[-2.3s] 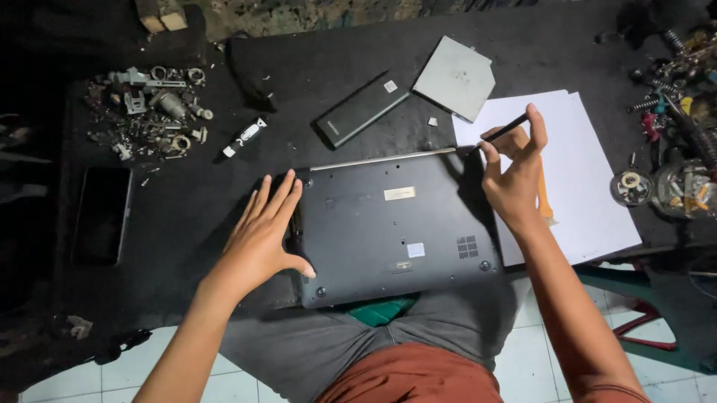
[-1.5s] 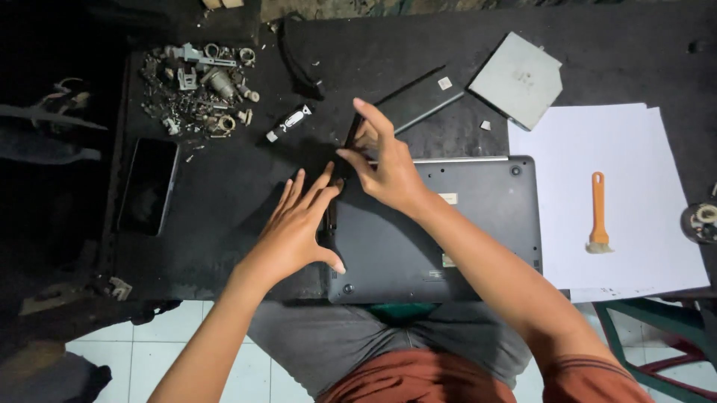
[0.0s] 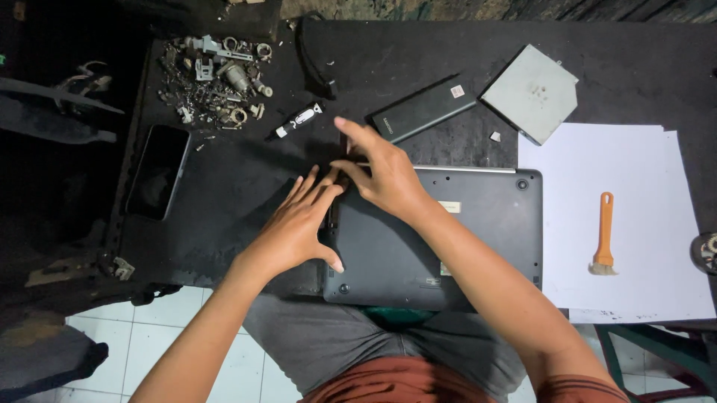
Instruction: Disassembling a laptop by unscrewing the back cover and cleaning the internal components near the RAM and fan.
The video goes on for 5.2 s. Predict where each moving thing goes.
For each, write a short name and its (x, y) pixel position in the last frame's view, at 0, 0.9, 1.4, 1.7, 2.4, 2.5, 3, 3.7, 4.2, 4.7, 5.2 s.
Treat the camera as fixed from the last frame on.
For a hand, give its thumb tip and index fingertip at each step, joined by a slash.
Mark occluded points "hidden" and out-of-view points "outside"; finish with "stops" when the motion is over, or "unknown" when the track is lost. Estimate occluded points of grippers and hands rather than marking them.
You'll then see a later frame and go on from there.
black precision screwdriver: (347, 151) (342, 207) (329, 230) (326, 233) (340, 285) (338, 291) (331, 322) (456, 308) (445, 322) (556, 271) (574, 276)
dark gray laptop back cover: (435, 237) (435, 237) (435, 237) (435, 237) (435, 237) (435, 237) (435, 237) (435, 237) (435, 237) (440, 238) (454, 244)
left hand: (339, 272)/(342, 192) (345, 271)/(348, 190) (346, 272)/(347, 189) (346, 271)/(347, 190) (343, 271)/(346, 193) (343, 270)/(347, 191) (345, 272)/(349, 186) (350, 272)/(358, 179) (354, 272)/(360, 177) (365, 244)/(351, 216) (362, 233)/(363, 211)
right hand: (338, 164)/(339, 118) (345, 226)/(346, 183) (339, 231)/(310, 230) (341, 229)/(315, 216) (343, 295)/(341, 266) (333, 295)/(339, 286) (334, 313)/(313, 334) (440, 311)/(481, 311) (433, 315)/(445, 335) (529, 272)/(536, 257) (554, 280)/(558, 261)

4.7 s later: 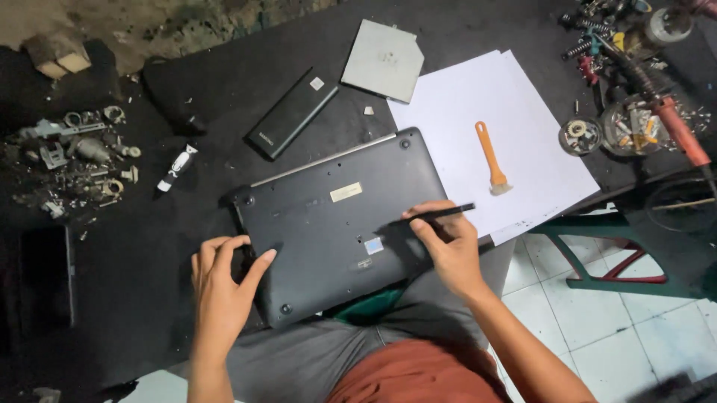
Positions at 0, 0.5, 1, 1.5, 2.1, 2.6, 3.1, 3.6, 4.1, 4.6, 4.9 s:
black precision screwdriver: (435, 214) (451, 211) (494, 273) (463, 270) (460, 269) (462, 270) (450, 319) (462, 284) (476, 244) (492, 199) (470, 164)
dark gray laptop back cover: (344, 226) (345, 228) (316, 6) outside outside outside (302, 21) stops
left hand: (271, 262)/(249, 242) (255, 255)/(252, 234) (170, 61)/(144, 32) outside outside outside (229, 122)/(232, 112) (224, 219)/(224, 208) (269, 248)/(270, 238) (324, 260)/(319, 230) (320, 263)/(316, 235)
right hand: (415, 224)/(415, 209) (437, 222)/(436, 205) (500, 286)/(482, 291) (473, 274)/(450, 282) (470, 270)/(444, 278) (472, 270)/(446, 278) (457, 327)/(445, 334) unknown

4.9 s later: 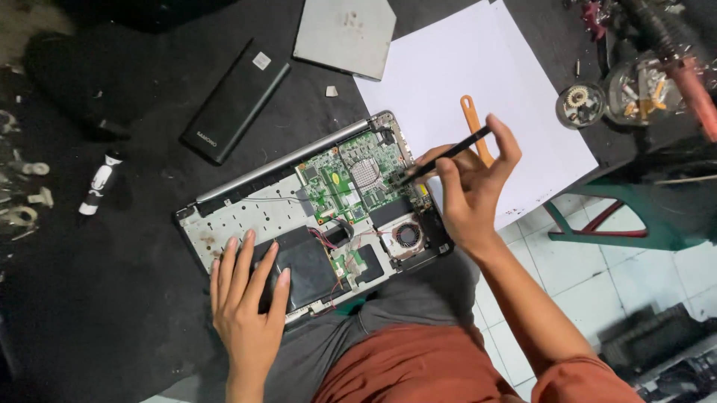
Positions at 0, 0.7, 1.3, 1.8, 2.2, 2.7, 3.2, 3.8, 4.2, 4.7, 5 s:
black precision screwdriver: (447, 156) (430, 175) (403, 192) (407, 190) (397, 178) (402, 177) (399, 180) (402, 185) (401, 183) (400, 183) (457, 159)
right hand: (442, 161)/(488, 121) (420, 182)/(450, 173) (398, 198)/(414, 189) (392, 192)/(409, 173) (384, 193)/(402, 159) (388, 192)/(406, 166) (386, 191)/(403, 165) (387, 199)/(409, 164) (391, 196)/(414, 162) (389, 195)/(416, 164) (425, 177)/(507, 134)

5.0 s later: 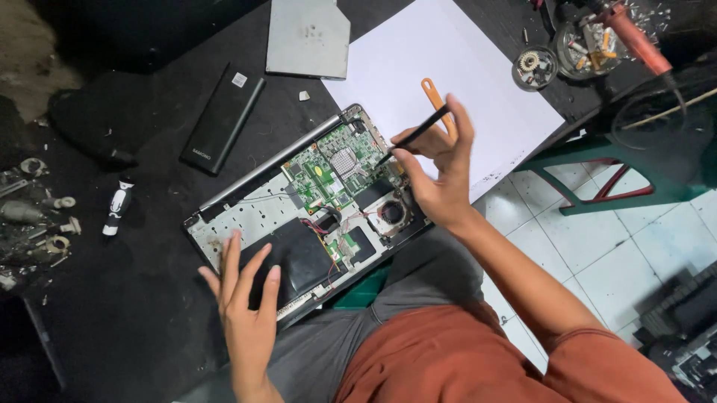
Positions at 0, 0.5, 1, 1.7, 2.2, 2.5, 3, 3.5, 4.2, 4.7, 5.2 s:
black precision screwdriver: (417, 132) (424, 159) (450, 153) (442, 134) (331, 127) (332, 126) (326, 133) (325, 138) (325, 132) (328, 128) (340, 122)
left hand: (280, 274)/(274, 250) (359, 224)/(361, 207) (254, 151)/(251, 146) (234, 140)/(233, 127) (355, 214)/(341, 177) stops
right hand: (396, 155)/(452, 99) (407, 184)/(474, 114) (430, 173)/(496, 116) (419, 156)/(484, 99) (329, 139)/(339, 89) (330, 139)/(338, 90) (325, 146)/(320, 102) (329, 147)/(317, 112) (325, 148)/(321, 104) (330, 144)/(328, 101) (337, 140)/(351, 85)

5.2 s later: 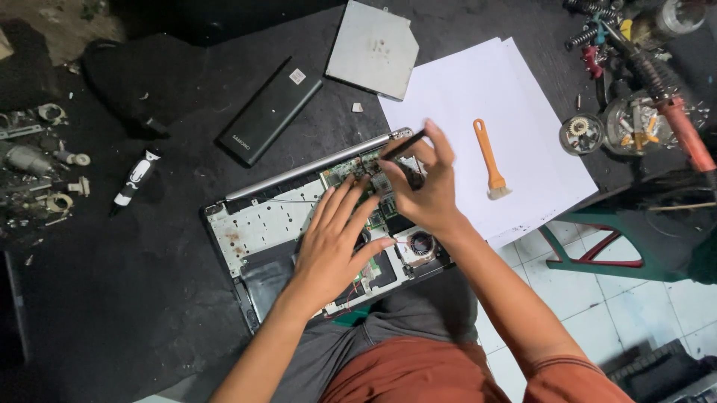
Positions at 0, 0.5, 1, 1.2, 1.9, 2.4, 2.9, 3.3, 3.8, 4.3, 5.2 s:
black precision screwdriver: (401, 148) (391, 148) (389, 149) (388, 149) (420, 144) (404, 169) (485, 143) (479, 147) (481, 143) (479, 145) (479, 160)
left hand: (390, 238)/(380, 194) (382, 229)/(374, 191) (381, 227)/(375, 191) (381, 227)/(375, 192) (355, 209)/(358, 196) (350, 208)/(348, 205) (260, 125)/(253, 120) (260, 109)/(248, 92) (374, 184)/(366, 174) (333, 149)/(324, 138) (368, 225)/(369, 205)
right hand: (386, 162)/(430, 118) (382, 160)/(416, 117) (380, 163)/(409, 124) (381, 162)/(408, 122) (392, 158)/(464, 115) (379, 184)/(458, 124) (458, 152)/(541, 112) (455, 158)/(529, 116) (457, 156)/(529, 115) (457, 156)/(527, 114) (457, 168)/(529, 131)

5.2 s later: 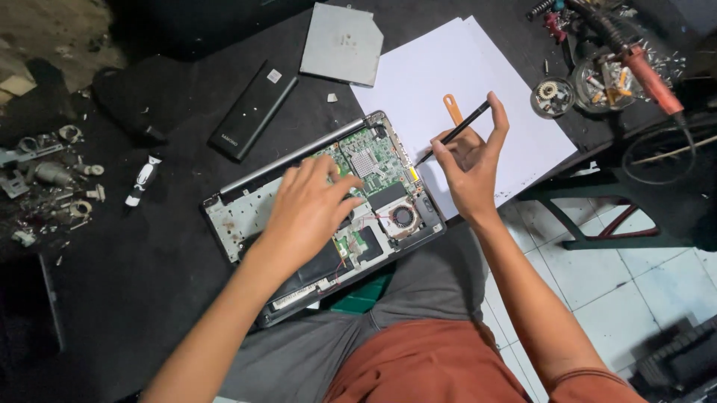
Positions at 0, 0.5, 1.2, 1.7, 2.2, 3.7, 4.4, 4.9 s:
left hand: (356, 202)/(355, 183) (361, 198)/(358, 191) (358, 200)/(355, 193) (360, 198)/(355, 193) (360, 201)/(352, 202) unknown

